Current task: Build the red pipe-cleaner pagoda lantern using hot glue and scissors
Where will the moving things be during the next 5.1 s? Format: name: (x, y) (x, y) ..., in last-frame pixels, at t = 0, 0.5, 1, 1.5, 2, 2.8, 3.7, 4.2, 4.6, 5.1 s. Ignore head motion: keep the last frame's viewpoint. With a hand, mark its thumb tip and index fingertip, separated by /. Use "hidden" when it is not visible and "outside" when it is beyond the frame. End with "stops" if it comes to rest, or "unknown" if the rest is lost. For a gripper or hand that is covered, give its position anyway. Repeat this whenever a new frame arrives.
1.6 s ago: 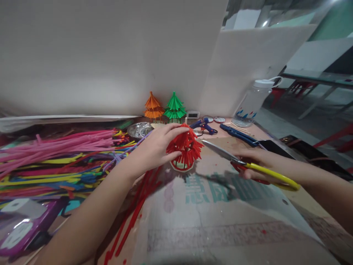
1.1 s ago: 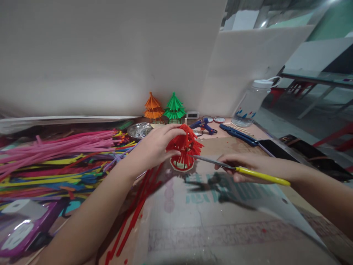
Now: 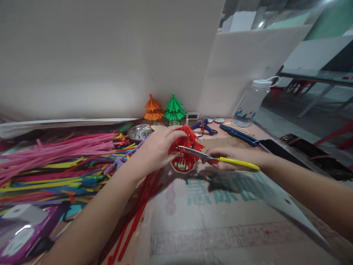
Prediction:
scissors with red and yellow handles: (216, 159) (217, 158) (218, 159) (218, 161) (220, 192) (218, 190) stops
left hand: (180, 150)/(186, 137) (179, 149)/(186, 138) (179, 151)/(186, 137) (181, 152)/(186, 137) (186, 156)/(188, 126) (184, 147)/(186, 128) (186, 146)/(188, 129) (163, 129)/(168, 129) (172, 136)/(173, 137) (173, 135)/(174, 135)
right hand: (212, 168)/(207, 166) (215, 170)/(202, 162) (212, 171)/(206, 164) (208, 171)/(207, 168) (226, 197)/(212, 188) (190, 142)/(187, 127) (190, 147)/(187, 129) (198, 136)/(195, 122) (194, 144)/(188, 130) (199, 139)/(188, 129)

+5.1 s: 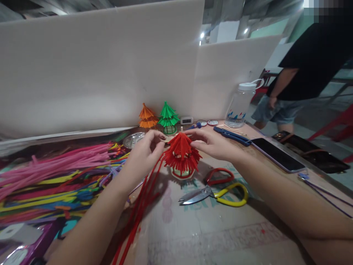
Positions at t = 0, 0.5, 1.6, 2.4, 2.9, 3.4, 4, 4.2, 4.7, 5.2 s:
short red pipe-cleaner piece: hidden hidden hidden (154, 199) (154, 199) (154, 199) (155, 197) (157, 194) (161, 191) (161, 191)
left hand: (164, 142)/(165, 141) (177, 154)/(179, 151) (175, 150)/(175, 139) (152, 151)/(153, 149) (152, 176)/(153, 176) (149, 174)/(153, 173) (152, 190)/(155, 191) (156, 194)/(156, 196) (146, 172)/(148, 172) (139, 169)/(142, 165)
right hand: (190, 144)/(179, 135) (190, 146)/(180, 135) (191, 145)/(183, 137) (208, 150)/(208, 154) (211, 156)/(210, 158) (210, 155)/(210, 158) (210, 156)/(209, 159) stops

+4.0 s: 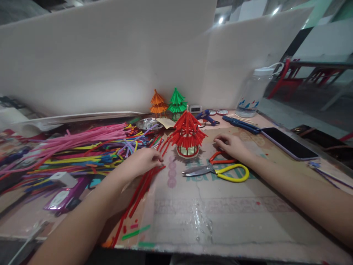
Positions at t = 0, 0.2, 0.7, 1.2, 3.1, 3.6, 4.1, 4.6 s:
bundle of multicolored pipe cleaners: hidden hidden hidden hidden (124, 130) (104, 125) (106, 127) (113, 135)
left hand: (159, 162)/(162, 164) (163, 167)/(162, 169) (155, 148)/(157, 149) (149, 146)/(152, 145) (126, 134)/(125, 130) (114, 125)/(118, 126) (111, 127)/(123, 127) (112, 142)/(122, 135)

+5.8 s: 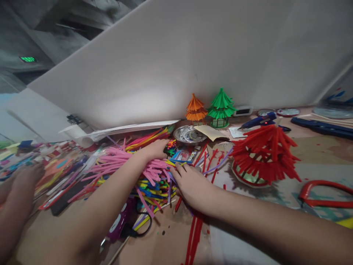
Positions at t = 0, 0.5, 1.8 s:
bundle of multicolored pipe cleaners: (164, 146) (154, 143) (164, 117)
left hand: (166, 154)/(172, 142) (163, 135)/(164, 145) (175, 137)/(172, 129)
right hand: (176, 185)/(170, 167) (171, 176)/(173, 170) (152, 127)/(160, 108)

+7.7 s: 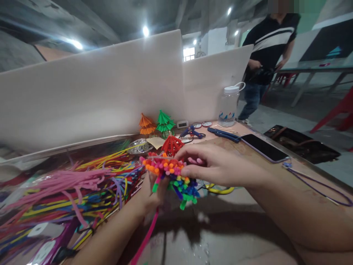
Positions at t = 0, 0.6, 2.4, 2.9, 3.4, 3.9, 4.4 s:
bundle of multicolored pipe cleaners: (171, 177) (171, 169) (178, 173) (173, 164) (163, 158) (153, 153) (156, 159)
small bunch of pink pipe cleaners: (195, 160) (208, 157) (216, 155) (258, 122) (183, 165) (189, 152) (183, 161)
left hand: (170, 174)/(178, 164) (183, 171)/(179, 172) (186, 181)/(184, 160) (175, 169)/(175, 160) unknown
right hand: (176, 173)/(174, 168) (180, 158)/(181, 161) (201, 155)/(192, 170) (222, 123)/(217, 115) (174, 170)/(173, 164) (175, 156)/(173, 157) (175, 159)/(175, 162)

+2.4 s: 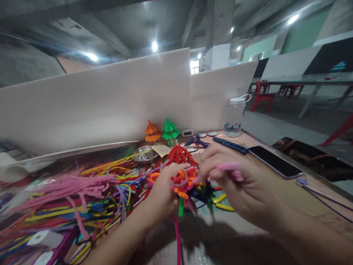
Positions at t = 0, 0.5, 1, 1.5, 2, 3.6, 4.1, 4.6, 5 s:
bundle of multicolored pipe cleaners: (185, 184) (179, 174) (169, 168) (160, 162) (163, 168) (163, 167) (164, 165) (160, 168) (161, 171)
small bunch of pink pipe cleaners: (230, 170) (270, 137) (190, 176) (197, 163) (190, 172) (226, 160) (215, 160) (207, 159) (200, 168)
left hand: (192, 194)/(191, 171) (182, 180)/(182, 170) unknown
right hand: (215, 169)/(204, 184) (232, 135)/(227, 127) (181, 181)/(180, 174) (183, 167)/(181, 168) (182, 169)/(182, 173) (213, 156)/(212, 163) unknown

